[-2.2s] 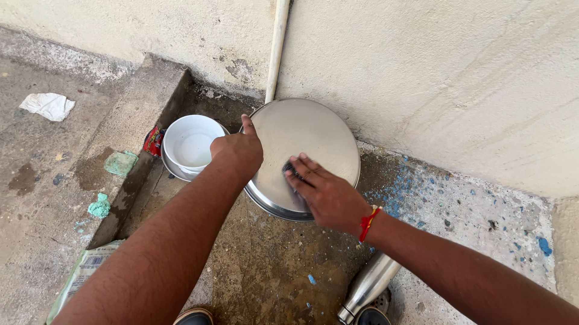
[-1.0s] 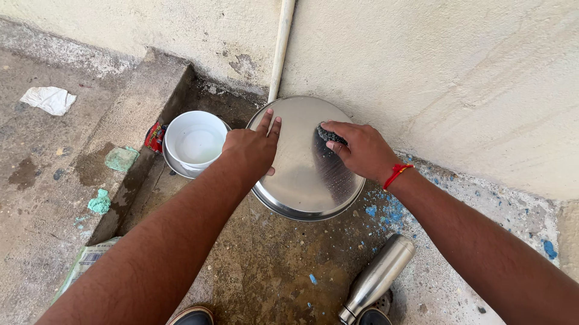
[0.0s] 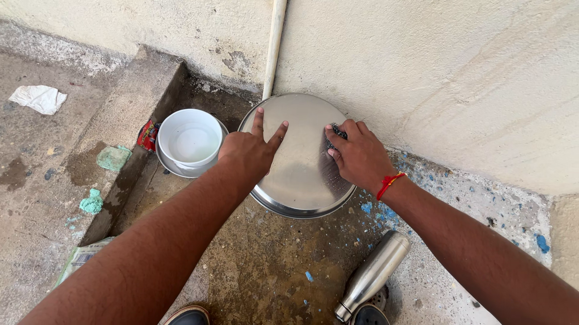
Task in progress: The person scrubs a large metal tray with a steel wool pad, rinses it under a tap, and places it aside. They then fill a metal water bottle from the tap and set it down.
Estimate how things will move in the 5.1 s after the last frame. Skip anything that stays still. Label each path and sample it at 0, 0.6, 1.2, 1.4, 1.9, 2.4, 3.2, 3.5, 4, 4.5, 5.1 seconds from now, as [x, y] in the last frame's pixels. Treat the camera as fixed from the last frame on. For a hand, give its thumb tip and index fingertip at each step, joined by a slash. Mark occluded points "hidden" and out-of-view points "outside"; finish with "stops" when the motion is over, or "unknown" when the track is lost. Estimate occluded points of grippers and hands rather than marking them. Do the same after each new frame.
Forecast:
steel wool pad: [336, 135] [333, 133] [310, 150] [315, 147] [305, 161] [326, 133] [338, 127] [272, 168] [328, 118] [300, 110] [276, 107]
left hand: [262, 160]/[286, 122] [265, 155]/[303, 141] [266, 174]/[256, 119] [266, 173]/[255, 118] [267, 174]/[255, 118] [269, 174]/[255, 118] [269, 174]/[255, 118] [267, 175]/[252, 116] [272, 171]/[241, 119] [263, 177]/[236, 120] [266, 176]/[237, 124]
right hand: [332, 153]/[329, 130] [327, 151]/[328, 128] [309, 168]/[299, 145] [313, 166]/[302, 146] [306, 178]/[294, 159] [320, 153]/[318, 129] [338, 145]/[337, 122] [282, 199]/[273, 172] [327, 139]/[325, 116] [304, 134]/[298, 108] [281, 133]/[276, 105]

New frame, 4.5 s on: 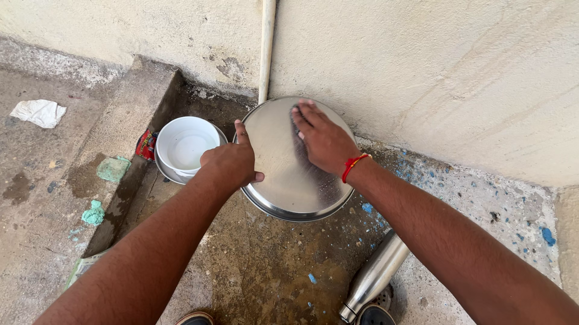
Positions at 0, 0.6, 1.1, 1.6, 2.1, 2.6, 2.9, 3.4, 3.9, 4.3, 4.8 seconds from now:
steel wool pad: [297, 111] [272, 109] [255, 116] [316, 132] [304, 159] [326, 139] [295, 152] [328, 145] [298, 155] [297, 157] [334, 143]
left hand: [263, 180]/[233, 124] [265, 178]/[235, 127] [261, 178]/[234, 130] [264, 177]/[236, 131] [263, 177]/[236, 132] [264, 177]/[254, 128] [266, 179]/[259, 124] [264, 179]/[257, 129] [262, 163]/[255, 128] [251, 152]/[254, 123] [250, 153]/[253, 121]
right hand: [301, 135]/[295, 109] [279, 134]/[273, 107] [260, 140]/[255, 112] [317, 150]/[314, 129] [301, 141]/[315, 151] [324, 122]/[337, 132] [294, 135]/[306, 142] [329, 127]/[340, 138] [297, 140]/[309, 146] [295, 139]/[307, 149] [333, 127]/[346, 136]

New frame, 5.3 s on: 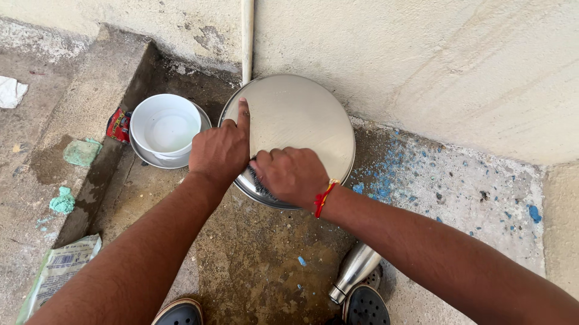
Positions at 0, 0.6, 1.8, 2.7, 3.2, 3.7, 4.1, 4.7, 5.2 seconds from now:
steel wool pad: [259, 181] [290, 164] [267, 182] [328, 128] [282, 155] [269, 185] [328, 131] [292, 143] [285, 151]
right hand: [256, 162]/[274, 167] [287, 148]/[301, 152] [263, 170]/[279, 171] [330, 107]/[341, 118] [279, 140]/[295, 144] [268, 170]/[282, 170] [326, 108]/[340, 118] [289, 122]/[304, 130] [283, 135]/[300, 140]

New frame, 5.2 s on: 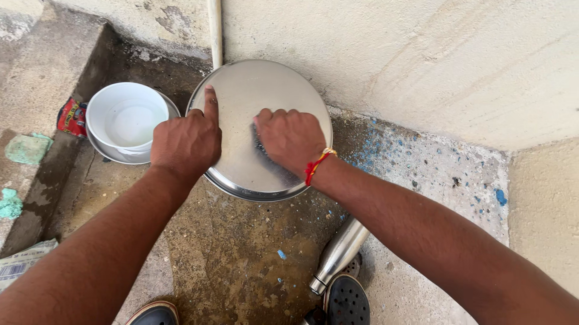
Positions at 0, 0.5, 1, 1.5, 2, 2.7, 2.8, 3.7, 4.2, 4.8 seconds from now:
steel wool pad: [259, 140] [252, 145] [251, 146] [237, 149] [293, 91] [287, 84] [263, 97] [232, 118] [271, 123] [290, 185]
left hand: [206, 122]/[204, 88] [207, 123]/[202, 87] [206, 123]/[201, 86] [208, 121]/[202, 84] [204, 124]/[201, 85] [208, 120]/[194, 87] [208, 118]/[193, 85] [205, 122]/[187, 93] [209, 121]/[198, 91] [180, 175]/[174, 170]
right hand: [257, 122]/[274, 128] [248, 128]/[267, 133] [253, 151]/[269, 142] [254, 165]/[236, 147] [297, 104]/[297, 79] [288, 102]/[288, 74] [263, 115]/[263, 84] [243, 139]/[232, 109] [288, 131]/[279, 119] [294, 210]/[298, 175]

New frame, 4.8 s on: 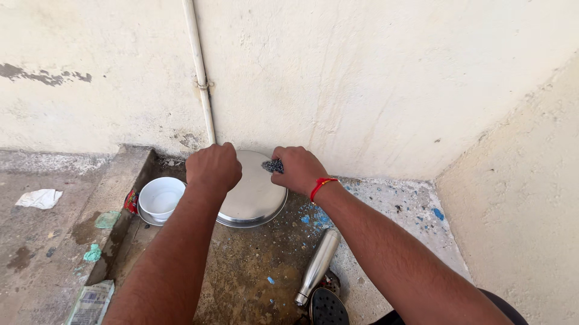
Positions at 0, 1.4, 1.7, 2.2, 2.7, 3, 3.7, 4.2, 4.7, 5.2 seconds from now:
steel wool pad: [273, 166] [298, 220] [300, 236] [299, 261] [309, 271] [327, 295] [323, 307] [312, 291] [305, 274] [287, 229]
steel bottle with black cap: hidden outside outside outside outside outside outside outside outside [274, 242]
left hand: [228, 162]/[225, 164] [281, 238]/[274, 235] [281, 245]/[272, 247] [277, 262]/[267, 265] [299, 300]/[285, 297] [304, 307]/[295, 298] [298, 302]/[293, 301] [304, 299]/[301, 294] [293, 282]/[287, 281] [272, 238]/[262, 230]
right hand: [276, 176]/[277, 163] [298, 229]/[301, 217] [298, 244]/[302, 232] [296, 271]/[303, 259] [308, 280]/[314, 271] [315, 287]/[324, 290] [311, 298]/[315, 303] [302, 281]/[303, 285] [298, 262]/[300, 266] [282, 227]/[275, 222]

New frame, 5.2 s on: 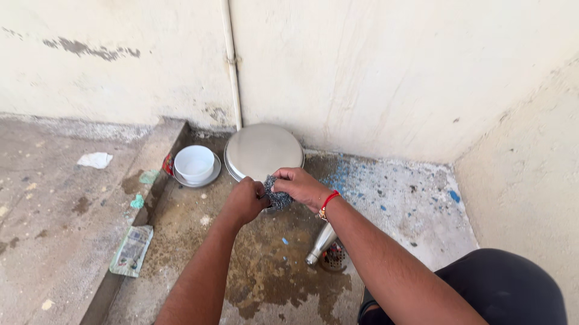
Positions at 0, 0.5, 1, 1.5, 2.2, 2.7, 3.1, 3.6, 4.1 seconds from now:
large round steel tray: [264, 154] [264, 154] [264, 154] [264, 154] [264, 154] [264, 154] [271, 162] [269, 152] [255, 128]
steel wool pad: [277, 192] [292, 150] [283, 151] [288, 169] [286, 172] [292, 174] [301, 182] [304, 178] [288, 159]
steel bottle with black cap: [269, 207] [255, 211] [249, 203] [237, 210] [239, 213] stops
left hand: [268, 205]/[261, 199] [257, 176]/[245, 178] [251, 186]/[245, 182] [237, 194]/[230, 196] [250, 198]/[235, 202] [252, 180]/[237, 181] [255, 185]/[243, 193] [250, 172]/[243, 180] [229, 146]/[229, 145]
right hand: [273, 189]/[269, 188] [287, 149]/[285, 144] [283, 157]/[282, 151] [289, 176]/[289, 168] [288, 179]/[287, 170] [293, 180]/[296, 172] [298, 180]/[311, 175] [298, 174]/[305, 181] [283, 154]/[286, 161]

